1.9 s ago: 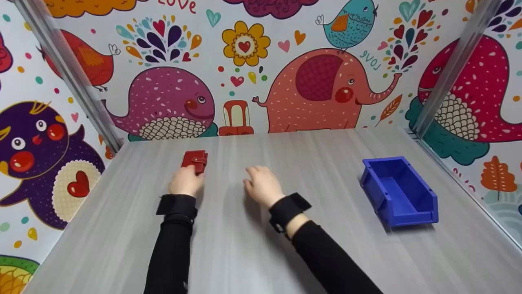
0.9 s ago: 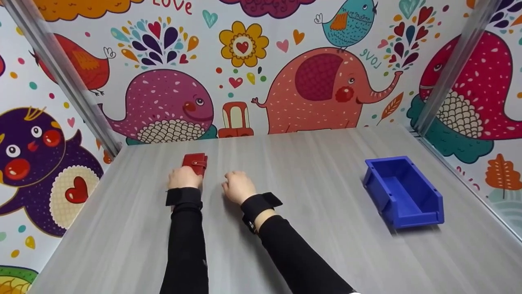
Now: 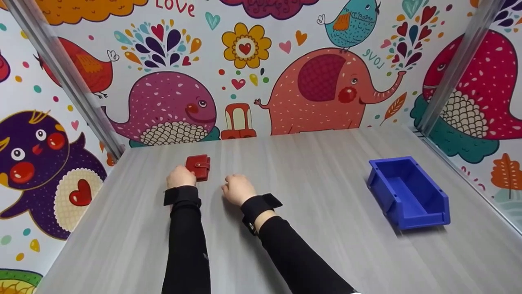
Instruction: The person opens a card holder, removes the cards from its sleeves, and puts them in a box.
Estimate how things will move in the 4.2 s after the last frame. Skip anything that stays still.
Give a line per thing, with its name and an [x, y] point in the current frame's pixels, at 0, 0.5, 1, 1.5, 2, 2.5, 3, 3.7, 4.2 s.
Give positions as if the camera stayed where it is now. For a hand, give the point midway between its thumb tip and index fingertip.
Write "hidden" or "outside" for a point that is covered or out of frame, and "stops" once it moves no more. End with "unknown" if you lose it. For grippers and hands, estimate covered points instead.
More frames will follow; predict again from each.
red leather card holder: [197, 167] [197, 168] [204, 173] [209, 175] [211, 177] [215, 178] [232, 172] [265, 177] [284, 189]
left hand: [187, 177] [186, 178] [189, 185] [195, 187] [198, 190] [204, 188] [223, 183] [255, 191] [274, 204]
right hand: [225, 187] [227, 186] [224, 187] [222, 190] [221, 193] [225, 188] [244, 175] [277, 181] [297, 195]

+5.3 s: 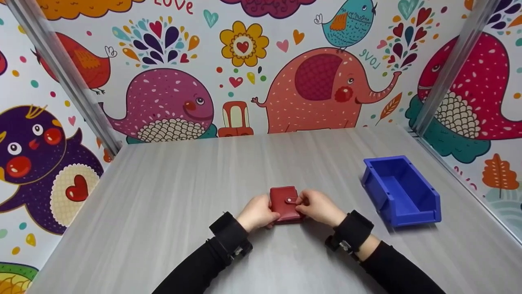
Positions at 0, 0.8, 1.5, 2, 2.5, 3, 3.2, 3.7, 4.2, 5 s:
right hand: [297, 210] [297, 212] [290, 204] [289, 204] [292, 204] [291, 203] [292, 204] [298, 198] [308, 198] [317, 207]

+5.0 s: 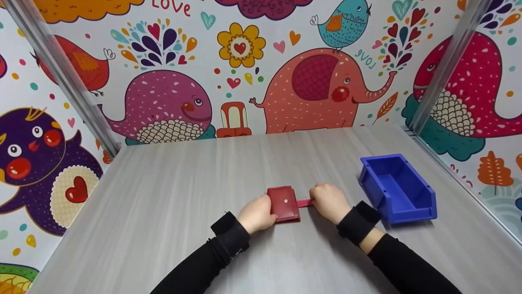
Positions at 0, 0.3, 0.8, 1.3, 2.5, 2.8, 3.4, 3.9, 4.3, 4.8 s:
left hand: [273, 215] [273, 215] [276, 213] [287, 214] [294, 211] [294, 210] [290, 210] [278, 207] [266, 206] [257, 209]

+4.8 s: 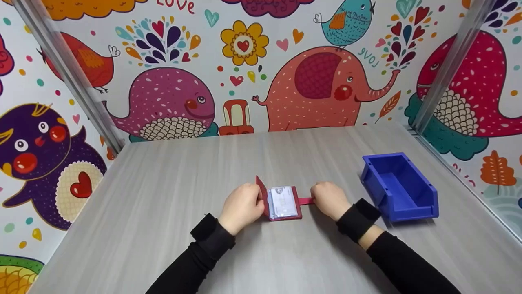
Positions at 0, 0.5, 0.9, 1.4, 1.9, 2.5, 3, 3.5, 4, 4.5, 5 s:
left hand: [258, 206] [250, 211] [248, 212] stops
right hand: [316, 203] [316, 203] [315, 203] [316, 204] [316, 204] [315, 203] [305, 195] [295, 194] [292, 197] stops

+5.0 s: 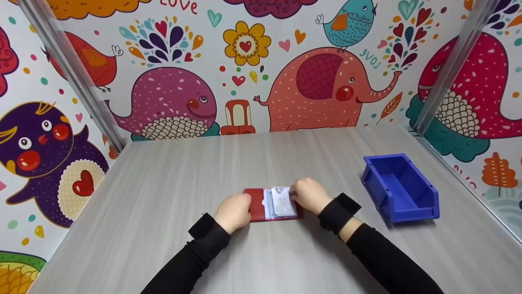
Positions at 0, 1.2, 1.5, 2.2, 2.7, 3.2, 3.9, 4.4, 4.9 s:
left hand: [247, 214] [267, 205] [269, 207] [269, 208] [270, 206] [273, 206] [271, 206] [265, 206] [260, 207]

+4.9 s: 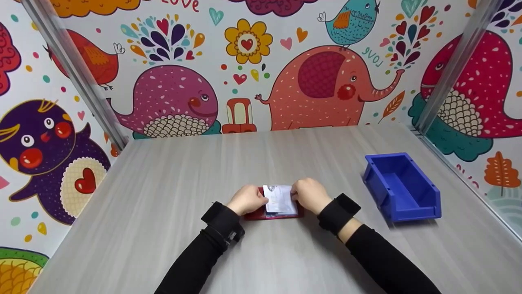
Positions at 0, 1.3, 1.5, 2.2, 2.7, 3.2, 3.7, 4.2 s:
white printed card: [274, 198] [269, 196] [267, 192] [272, 183] [275, 183] [280, 184] [283, 183] [285, 182]
left hand: [261, 206] [254, 202] [253, 199] [260, 193] [264, 193] [270, 194] stops
right hand: [292, 200] [293, 201] [293, 201] [297, 196] [298, 185] [294, 189] stops

